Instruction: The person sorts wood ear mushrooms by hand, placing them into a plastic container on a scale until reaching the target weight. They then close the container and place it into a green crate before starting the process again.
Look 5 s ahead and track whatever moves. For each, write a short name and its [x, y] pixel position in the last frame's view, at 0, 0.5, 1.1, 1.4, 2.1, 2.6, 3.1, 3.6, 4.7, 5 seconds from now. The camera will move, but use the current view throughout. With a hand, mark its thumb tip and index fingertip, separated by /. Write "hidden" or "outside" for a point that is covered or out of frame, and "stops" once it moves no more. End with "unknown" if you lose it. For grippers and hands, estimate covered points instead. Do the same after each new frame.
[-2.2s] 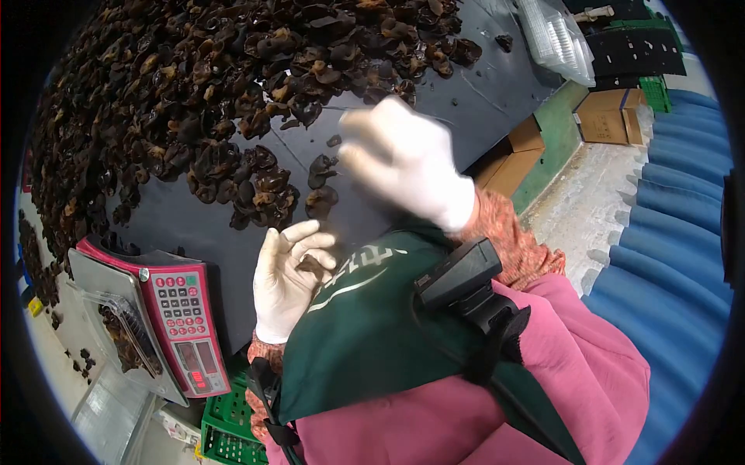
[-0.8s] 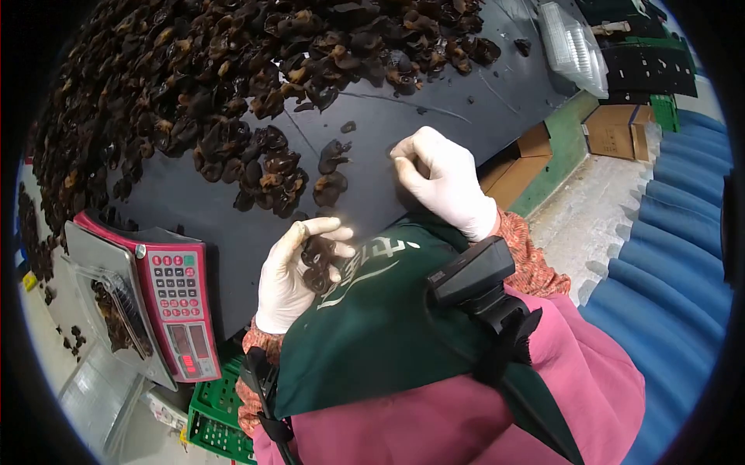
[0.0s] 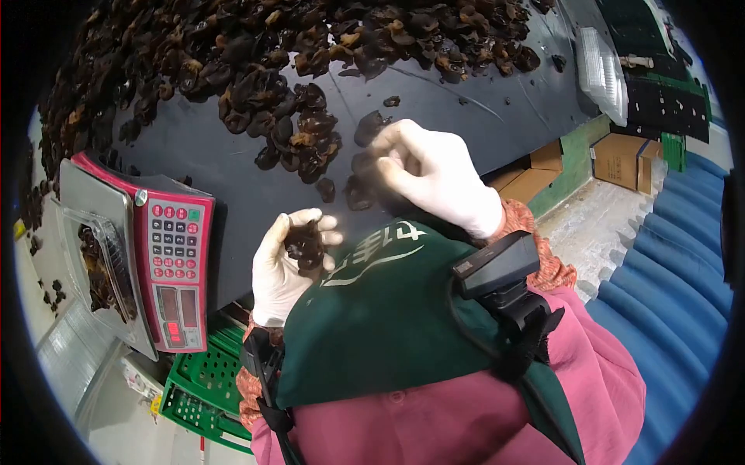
handful of wood ear mushrooms: [305, 246] [302, 236] [304, 239] [309, 234] [302, 241] [305, 241] [304, 240] [307, 235] [228, 221] [82, 308]
single wood ear mushroom piece: hidden hidden hidden hidden hidden hidden hidden hidden [190, 163] [132, 211]
left hand: [276, 216]/[315, 210] [257, 208]/[306, 199] [252, 214]/[291, 203] [249, 210]/[297, 200] [247, 201]/[304, 187] [246, 209]/[293, 196] [250, 223]/[289, 204] [246, 211]/[287, 194] [173, 270]/[172, 196] [58, 358]/[52, 309]
right hand: [382, 167]/[381, 151] [352, 196]/[344, 182] [328, 175]/[316, 151] [325, 205]/[317, 183] [279, 215]/[273, 199] [300, 214]/[289, 202] [297, 173]/[289, 148] [304, 162]/[295, 140] [190, 144]/[182, 139] [130, 192]/[123, 184]

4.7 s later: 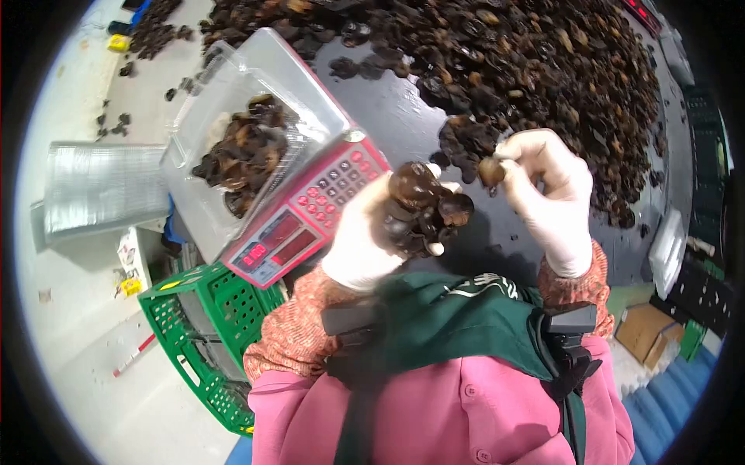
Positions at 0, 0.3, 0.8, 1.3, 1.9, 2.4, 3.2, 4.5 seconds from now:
handful of wood ear mushrooms: [419, 212] [197, 161] [243, 151] stops
single wood ear mushroom piece: [490, 172] [433, 158] [244, 132] hidden hidden hidden hidden hidden
left hand: [422, 225]/[425, 168] [129, 175]/[168, 127] [174, 165]/[173, 128] [161, 112]/[162, 93] [200, 61]/[203, 56] [262, 227]/[251, 181] [456, 195]/[460, 141] [184, 149]/[176, 118]
right hand: [501, 163]/[497, 154] [450, 149]/[446, 136] [261, 118]/[264, 106] [500, 95]/[486, 85] [520, 150]/[513, 136] [478, 215]/[463, 191] [503, 196]/[508, 184] [488, 219]/[490, 210]

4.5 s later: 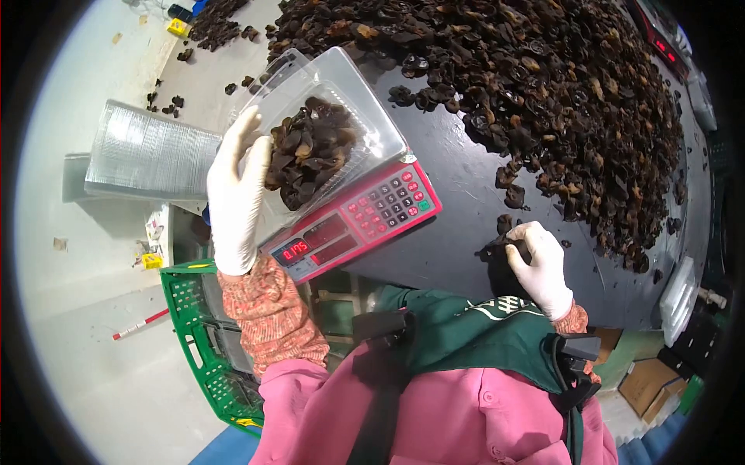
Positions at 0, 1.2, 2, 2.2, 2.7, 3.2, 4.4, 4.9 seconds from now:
clear plastic clamshell container: [305, 142] [290, 153] [197, 283] [210, 392] [249, 423] hidden hidden hidden
handful of wood ear mushrooms: [307, 153] [289, 157] [195, 282] hidden hidden hidden hidden hidden
left hand: [261, 139]/[255, 111] [236, 226]/[294, 226] [227, 356]/[229, 340] [225, 431]/[227, 426] [246, 431]/[247, 435] [89, 150]/[85, 141] [482, 232]/[485, 210] [471, 228]/[488, 225]
right hand: [511, 248]/[514, 240] [299, 54]/[298, 64] [242, 286]/[232, 269] [272, 321]/[244, 300] [391, 217]/[377, 209] [535, 204]/[517, 185] [541, 243]/[533, 240] [529, 235]/[534, 231]

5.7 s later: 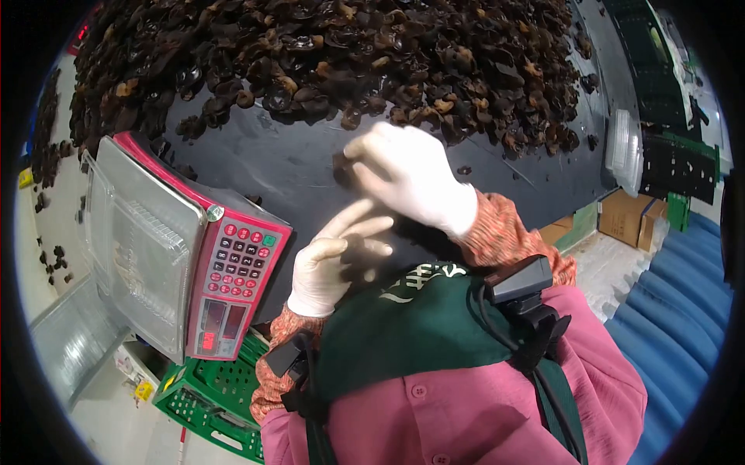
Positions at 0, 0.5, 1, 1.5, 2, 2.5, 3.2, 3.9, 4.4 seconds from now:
handful of wood ear mushrooms: [359, 256] [361, 252] [353, 265] [348, 270] [348, 275] [330, 283] [355, 279] [356, 267] [350, 263]
left hand: [333, 228]/[368, 209] [325, 212]/[375, 208] [343, 238]/[367, 236] [336, 243]/[358, 242] [321, 250]/[342, 209] [311, 260]/[326, 259] [340, 257]/[365, 247] [343, 247]/[366, 226] [331, 240]/[353, 225]
right hand: [359, 167]/[353, 153] [348, 159]/[343, 141] [335, 168]/[318, 159] [445, 170]/[442, 157] [372, 233]/[372, 223] [385, 206]/[383, 198] [398, 197]/[397, 183] [415, 159]/[428, 159] [362, 139]/[367, 135]

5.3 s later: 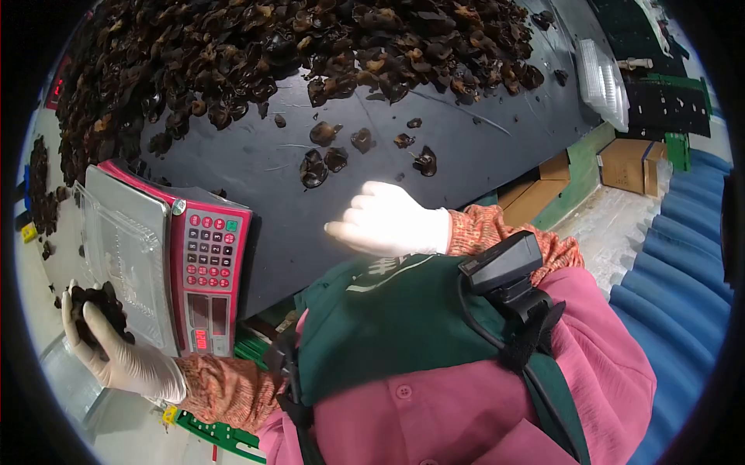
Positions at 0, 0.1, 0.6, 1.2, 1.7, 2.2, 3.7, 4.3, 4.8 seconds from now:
handful of wood ear mushrooms: [98, 314] [105, 289] [131, 286] stops
left hand: [85, 305]/[72, 290] [102, 277]/[86, 265] [106, 305]/[90, 271] [297, 189]/[294, 160] [308, 190]/[301, 161] [308, 189]/[302, 158] [308, 187]/[300, 158] [296, 212]/[287, 184] [296, 181]/[350, 168]
right hand: [350, 240]/[338, 229] [343, 242]/[320, 231] [346, 159]/[343, 124] [399, 214]/[382, 189] [532, 155]/[547, 132] [305, 33]/outside [442, 73]/[426, 49] [386, 140]/[377, 129] [390, 160]/[380, 146]

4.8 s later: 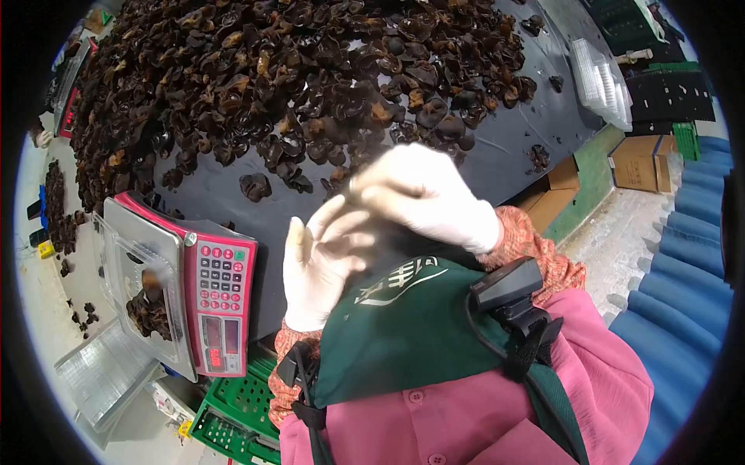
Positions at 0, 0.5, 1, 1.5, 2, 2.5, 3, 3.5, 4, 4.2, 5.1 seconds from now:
handful of wood ear mushrooms: hidden [335, 228] [320, 247] [312, 216] [301, 240] [305, 242] [299, 244] [137, 321] [144, 295] stops
left hand: [292, 216]/[342, 200] [282, 214]/[335, 196] [283, 220]/[329, 204] [256, 209]/[300, 179] [255, 233]/[290, 205] [270, 233]/[295, 203] [256, 240]/[283, 206] [116, 337]/[112, 287] [116, 307]/[96, 304] [208, 264]/[198, 240] [300, 232]/[299, 216]
right hand: [371, 194]/[362, 181] [346, 197]/[340, 187] [342, 107]/[335, 97] [313, 97]/[310, 88] [287, 187]/[275, 164] [279, 156]/[280, 157] [306, 141]/[295, 150] [332, 203]/[327, 198] [414, 188]/[409, 183] [460, 189]/[453, 185] [406, 202]/[406, 185]

